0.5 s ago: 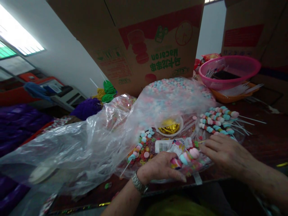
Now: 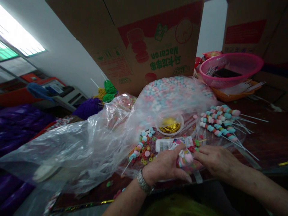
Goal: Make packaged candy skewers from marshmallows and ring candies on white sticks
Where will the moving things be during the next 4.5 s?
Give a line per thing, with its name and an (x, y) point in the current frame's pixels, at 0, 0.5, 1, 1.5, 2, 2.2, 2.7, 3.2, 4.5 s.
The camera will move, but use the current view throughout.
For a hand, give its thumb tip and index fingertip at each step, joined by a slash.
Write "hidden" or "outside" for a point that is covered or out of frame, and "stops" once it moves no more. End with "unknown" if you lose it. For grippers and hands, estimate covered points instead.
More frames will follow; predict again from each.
pastel marshmallow skewer: (184, 159) (184, 166) (180, 164) (170, 153) (157, 149) (153, 149) (168, 145) (172, 159) (165, 161)
printed clear candy wrapper: (184, 160) (181, 168) (178, 164) (167, 152) (158, 149) (154, 149) (168, 146) (175, 155) (169, 157)
left hand: (191, 182)/(184, 152) (184, 204)/(176, 187) (184, 190)/(179, 165) (157, 140)/(148, 134) (160, 139)/(161, 141) (161, 142)/(162, 149) (174, 165)/(175, 156) (175, 162)/(175, 168) (170, 172)/(172, 173)
right hand: (200, 159)/(195, 160) (209, 160)/(199, 159) (196, 160)/(192, 159) (185, 161)/(190, 170) (174, 169)/(179, 180) (170, 166)/(175, 177) (177, 154)/(179, 162) (184, 154)/(185, 158) (176, 170)/(178, 178)

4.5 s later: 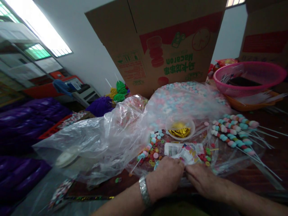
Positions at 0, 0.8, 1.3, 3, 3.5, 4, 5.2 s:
pastel marshmallow skewer: (176, 164) (155, 174) (163, 177) (162, 148) (274, 170) hidden hidden
printed clear candy wrapper: (180, 161) (155, 173) (163, 176) (162, 148) (274, 170) hidden hidden
gold twist tie: hidden hidden (165, 155) (161, 165) hidden hidden hidden
printed clear candy wrapper: hidden hidden hidden hidden (183, 154) (187, 157) (192, 155)
left hand: (181, 176)/(183, 177) (160, 156)/(160, 160) (167, 158)/(167, 162) (159, 166)/(164, 162) (184, 156)/(181, 158) (182, 151)/(180, 153) (191, 163)/(188, 160)
right hand: (187, 175)/(189, 183) (180, 128)/(181, 128) (164, 157)/(170, 165) (158, 165)/(159, 176) (234, 168)/(232, 170) unknown

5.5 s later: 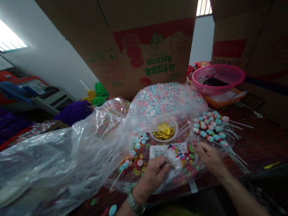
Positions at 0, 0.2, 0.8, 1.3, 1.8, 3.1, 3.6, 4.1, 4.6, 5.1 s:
pastel marshmallow skewer: (210, 139) (208, 137) (191, 155) (184, 161) (178, 166) (174, 177) (174, 179) (174, 183) (176, 181) (175, 167)
printed clear candy wrapper: (175, 158) (170, 162) (168, 164) (171, 165) (176, 168) (173, 177) (171, 180) (172, 183) (173, 182) (174, 166)
left hand: (171, 165)/(170, 170) (162, 162)/(165, 165) (159, 164)/(164, 167) (179, 182)/(173, 162) (187, 182)/(180, 172) (184, 212)/(180, 185) outside/(173, 203) outside/(174, 196) (185, 215)/(180, 190) (174, 176)/(172, 163)
right hand: (196, 146)/(198, 154) (216, 141)/(215, 143) (221, 156)/(210, 154) (209, 157)/(200, 159) (197, 159)/(193, 162) (190, 168)/(191, 172) (200, 163)/(199, 169) (205, 172)/(205, 181) (203, 161)/(204, 169) (198, 161)/(200, 168)

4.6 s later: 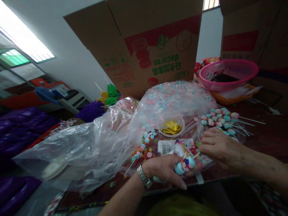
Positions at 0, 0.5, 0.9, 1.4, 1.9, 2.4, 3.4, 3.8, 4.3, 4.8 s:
pastel marshmallow skewer: (182, 167) (181, 157) (181, 159) (183, 161) (177, 165) (177, 157) (173, 174) (166, 167) (145, 170) (157, 166)
printed clear candy wrapper: (180, 169) (180, 157) (180, 159) (183, 159) (181, 160) (179, 151) (173, 173) (167, 166) (145, 170) (157, 166)
pastel marshmallow skewer with white tip: hidden hidden hidden hidden hidden (114, 189) (149, 161) stops
left hand: (189, 194)/(186, 176) (180, 165)/(178, 154) (184, 170)/(182, 155) (193, 173)/(188, 156) (183, 159)/(181, 167) (178, 154)/(179, 160) (182, 166)/(182, 168) (172, 169)/(174, 169) (147, 152)/(149, 156) (157, 150)/(160, 151)
right hand: (207, 151)/(208, 158) (203, 151)/(205, 158) (208, 155)/(208, 162) (194, 161)/(196, 164) (191, 154)/(194, 158) (180, 155)/(180, 159) (186, 162)/(177, 159) (178, 164)/(182, 173) (166, 130)/(167, 127) (166, 145)/(160, 134)

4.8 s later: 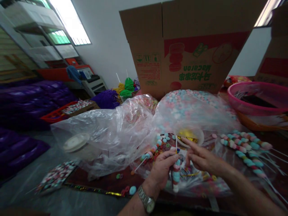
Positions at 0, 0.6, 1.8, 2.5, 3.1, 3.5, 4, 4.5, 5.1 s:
pastel marshmallow skewer: (176, 173) (183, 183) (179, 177) (180, 176) (177, 189) (179, 175) (181, 160) (181, 157) outside
printed clear candy wrapper: (176, 173) (183, 183) (179, 177) (180, 176) (177, 189) (179, 175) (181, 160) (181, 156) outside
gold twist tie: (184, 152) (185, 158) (181, 158) (181, 159) (185, 167) (184, 161) (192, 155) hidden hidden
left hand: (179, 156)/(179, 158) (186, 164)/(185, 166) (182, 159)/(181, 163) (184, 163)/(184, 171) (184, 172)/(182, 174) unknown
right hand: (188, 153)/(180, 139) (197, 147)/(188, 144) (186, 161)/(189, 168) (185, 162)/(188, 145) (182, 169)/(179, 167) (185, 164)/(184, 169) (194, 162)/(190, 167) (179, 165)/(180, 173) (268, 209)/(265, 213)

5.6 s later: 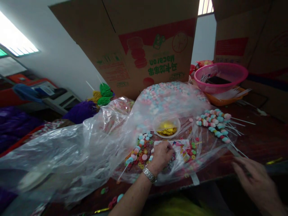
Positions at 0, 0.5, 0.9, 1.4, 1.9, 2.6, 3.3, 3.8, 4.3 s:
pink, white and blue marshmallow skewer: hidden (215, 123) (215, 123) (212, 124) (203, 128) (180, 137) (187, 150) (180, 162) (174, 163)
printed clear candy wrapper: (176, 154) (175, 154) (176, 150) (175, 153) (172, 153) (174, 154) (171, 156) (178, 164) (171, 166)
left hand: (172, 150)/(171, 150) (172, 160)/(171, 163) (175, 162)/(173, 164) (166, 156)/(168, 162) (162, 160)/(168, 161) (171, 163)/(170, 160) (159, 158)/(164, 162) (187, 177)/(180, 168) (173, 183)/(166, 171)
right hand: (233, 163)/(232, 158) (177, 159)/(176, 158) (180, 153)/(183, 162) (218, 123)/(216, 127) unknown

